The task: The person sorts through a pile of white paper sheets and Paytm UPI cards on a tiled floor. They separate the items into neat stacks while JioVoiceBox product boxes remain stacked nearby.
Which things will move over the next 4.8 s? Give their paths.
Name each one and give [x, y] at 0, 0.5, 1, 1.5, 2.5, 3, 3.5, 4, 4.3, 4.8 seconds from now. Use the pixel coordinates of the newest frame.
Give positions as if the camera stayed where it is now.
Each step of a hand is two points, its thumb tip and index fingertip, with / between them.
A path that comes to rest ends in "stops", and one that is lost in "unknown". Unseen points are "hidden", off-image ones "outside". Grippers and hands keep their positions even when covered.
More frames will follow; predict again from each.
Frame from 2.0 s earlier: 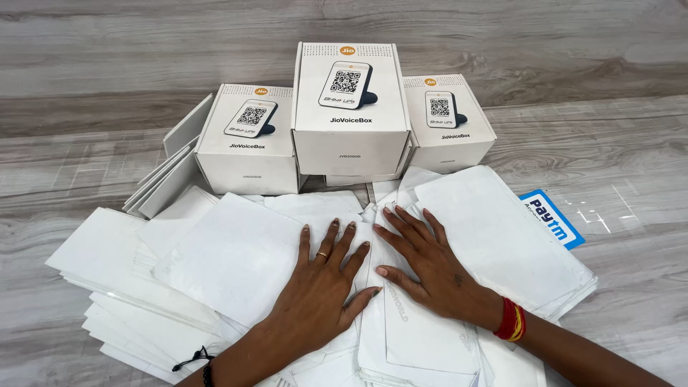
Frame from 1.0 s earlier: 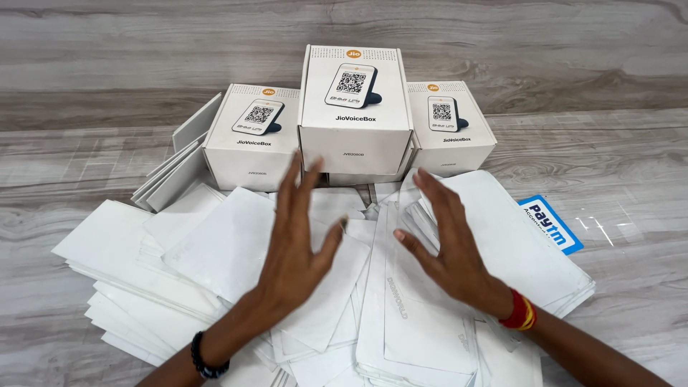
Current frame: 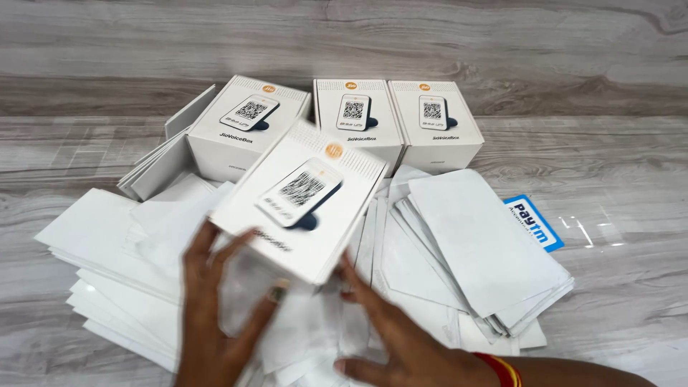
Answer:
white JioVoiceBox box: [299, 202] [282, 221] [194, 229] [162, 227] [26, 312] stops
white JioVoiceBox box: [247, 123] [247, 123] [247, 123] [244, 134] [275, 80] [320, 104] [355, 106] [356, 99] [353, 105] [358, 106]
left hand: [280, 288]/[244, 225] [378, 314]/[387, 284] [361, 217]/[356, 172] [243, 277]/[253, 231] [297, 205]/[289, 191] [280, 193]/[266, 197] [320, 196]/[276, 133] [351, 175]/[302, 117] [346, 173]/[303, 112] [363, 182]/[299, 114]
right hand: [332, 365]/[338, 249] [348, 292]/[360, 230] [358, 218]/[356, 167] [281, 197]/[283, 141] [316, 149]/[363, 37] [344, 165]/[401, 62] [376, 166]/[391, 98] [411, 158]/[453, 84] [443, 174]/[463, 126] [434, 177]/[470, 122]

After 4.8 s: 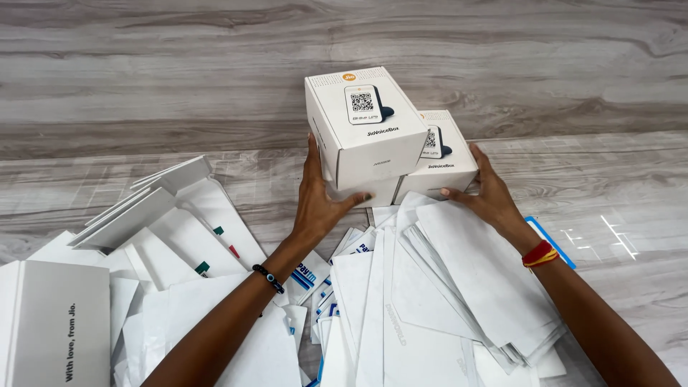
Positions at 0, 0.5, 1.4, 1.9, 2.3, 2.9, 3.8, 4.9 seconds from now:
white JioVoiceBox box: [52, 326] [52, 326] [77, 322] [89, 320] [141, 281] [518, 140] [461, 122] [460, 124]
white JioVoiceBox box: [364, 126] [368, 119] [351, 139] [351, 139] [351, 139] [351, 139] [372, 120] [373, 123]
thick bundle of white sheets: [484, 274] [484, 274] [484, 274] [484, 274] [484, 274] [484, 274] [484, 274] [267, 303]
left hand: [370, 198]/[309, 135] [358, 177]/[316, 141] unknown
right hand: [439, 193]/[471, 141] [403, 168]/[410, 150] [173, 386]/[138, 319] [146, 379]/[148, 276] [212, 353]/[211, 245] [493, 222]/[540, 191] [475, 179]/[503, 138] [314, 334]/[307, 282]

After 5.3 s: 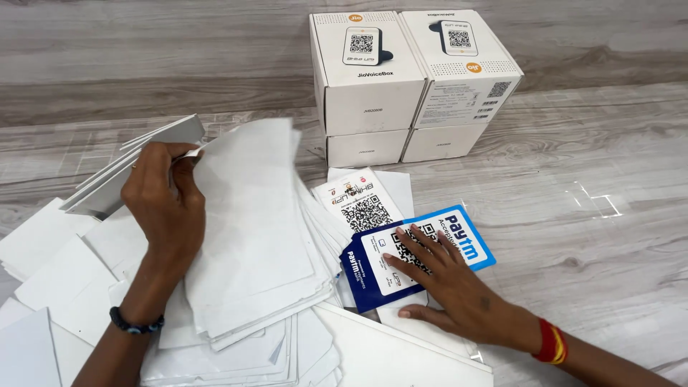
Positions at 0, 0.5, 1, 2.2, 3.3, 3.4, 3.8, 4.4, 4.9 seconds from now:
thick bundle of white sheets: [256, 231] [277, 143] [167, 218] stops
thin stack of white sheets: hidden hidden hidden [516, 219] [438, 223] [427, 225] [404, 217] [366, 194] [366, 194]
"We're Hiring" flyer with white back: hidden hidden [341, 120] [428, 270] [322, 282] [313, 282] [307, 287] [309, 276] [342, 258]
left hand: [186, 154]/[189, 157] [124, 39]/[124, 69] [243, 176]/[216, 120] [480, 268]/[473, 236] [375, 286]/[370, 271] [364, 285]/[358, 272] [362, 278]/[352, 254] [305, 367]/[295, 323] [270, 341]/[272, 303]
right hand: [397, 314]/[384, 255] [405, 290]/[404, 233] [446, 229]/[408, 206] [563, 260]/[566, 236] [486, 280]/[479, 257] [474, 281]/[468, 262] [436, 289]/[437, 237] [339, 385]/[312, 312] [380, 308]/[382, 229]

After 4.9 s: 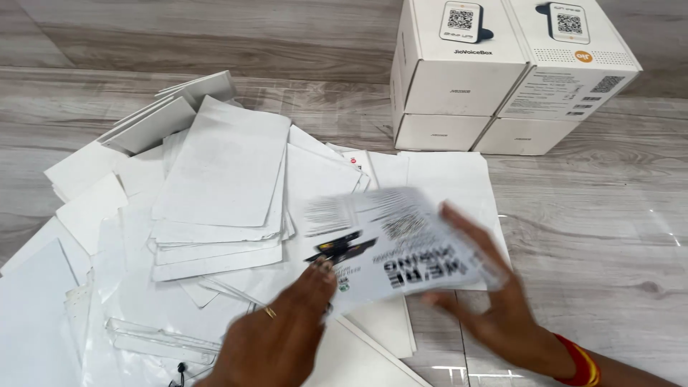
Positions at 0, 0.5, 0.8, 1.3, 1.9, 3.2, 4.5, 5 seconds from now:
"We're Hiring" flyer with white back: [396, 245] [505, 224] [565, 224] [519, 196] [473, 221] [454, 221] [457, 216] [457, 216]
long narrow white card stack: [371, 360] [371, 360] [371, 360] [371, 360] [371, 360] [371, 360] [408, 365] [537, 272]
left hand: [313, 310]/[319, 274] [430, 322]/[423, 280] [440, 305]/[418, 219] [444, 264]/[432, 208] [389, 241]/[402, 203] [428, 297]/[407, 236] outside/[429, 355] [460, 367]/[492, 265]
right hand: [426, 303]/[442, 223] [516, 255]/[508, 234] [541, 272]/[544, 238] [547, 222]/[559, 236] [496, 231]/[515, 187] [477, 305]/[478, 251] outside/[456, 376] [529, 346]/[567, 286]

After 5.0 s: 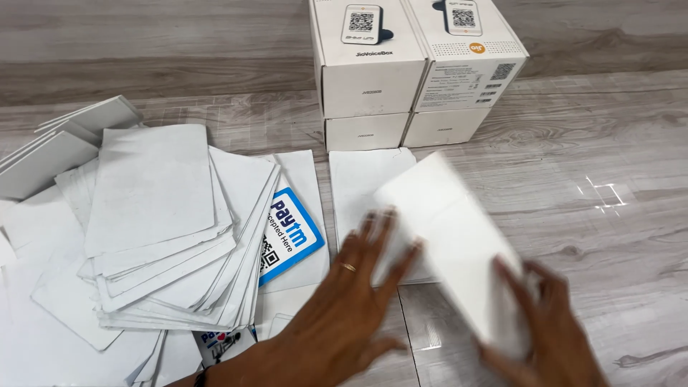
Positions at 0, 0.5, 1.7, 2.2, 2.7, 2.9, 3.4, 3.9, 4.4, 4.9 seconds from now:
long narrow white card stack: [460, 249] [481, 221] [473, 216] [457, 221] stops
white paper sheet: [152, 186] [152, 186] [152, 186] [144, 187] [149, 188] [163, 192] [348, 210] [392, 213] [382, 215] [382, 215]
left hand: [405, 353]/[420, 250] [381, 298]/[370, 248] [373, 289]/[360, 246] [189, 239]/[184, 219] [200, 227]/[195, 222] [214, 238]/[219, 224] [342, 305]/[354, 262] [368, 302]/[364, 259] [349, 289]/[351, 250] [206, 236]/[202, 228]
right hand: [476, 318]/[502, 257] [491, 307]/[498, 248] [484, 298]/[482, 240] [349, 318]/[334, 270] [285, 251]/[280, 235] [281, 227]/[275, 210] [374, 219]/[366, 201] [410, 214]/[404, 189] [412, 212]/[415, 176] [371, 228]/[366, 198]

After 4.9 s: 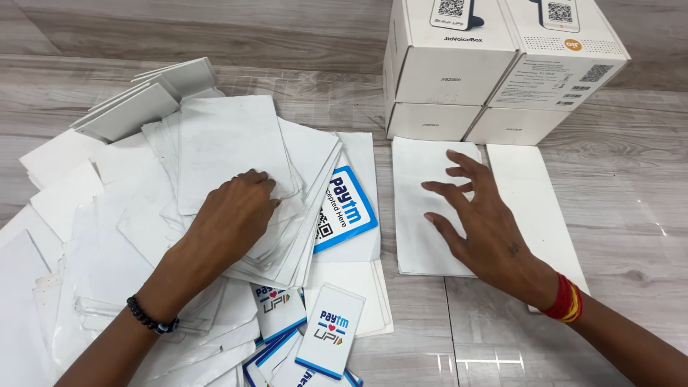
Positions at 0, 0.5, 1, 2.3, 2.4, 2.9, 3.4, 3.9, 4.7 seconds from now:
white paper sheet: [232, 153] [308, 182] [431, 196] [439, 207] [439, 207] [439, 207] [439, 207] [439, 207] hidden
white sheet with folded corner: hidden [230, 152] [230, 152] [232, 148] [229, 150] [231, 153] [256, 173] [269, 176] [466, 205]
left hand: [268, 201]/[264, 194] [317, 249]/[335, 219] [401, 299]/[424, 266] [267, 204]/[259, 190] [261, 204]/[256, 196] [277, 203]/[275, 196] [308, 225]/[312, 213] [301, 227]/[306, 214] [425, 300]/[404, 234]
right hand: [429, 218]/[428, 187] [418, 208]/[402, 190] [473, 214]/[470, 187] [393, 211]/[384, 176] [356, 201]/[347, 173] [308, 180]/[303, 163] [325, 175]/[324, 173] [331, 182]/[329, 180] [472, 215]/[494, 184]

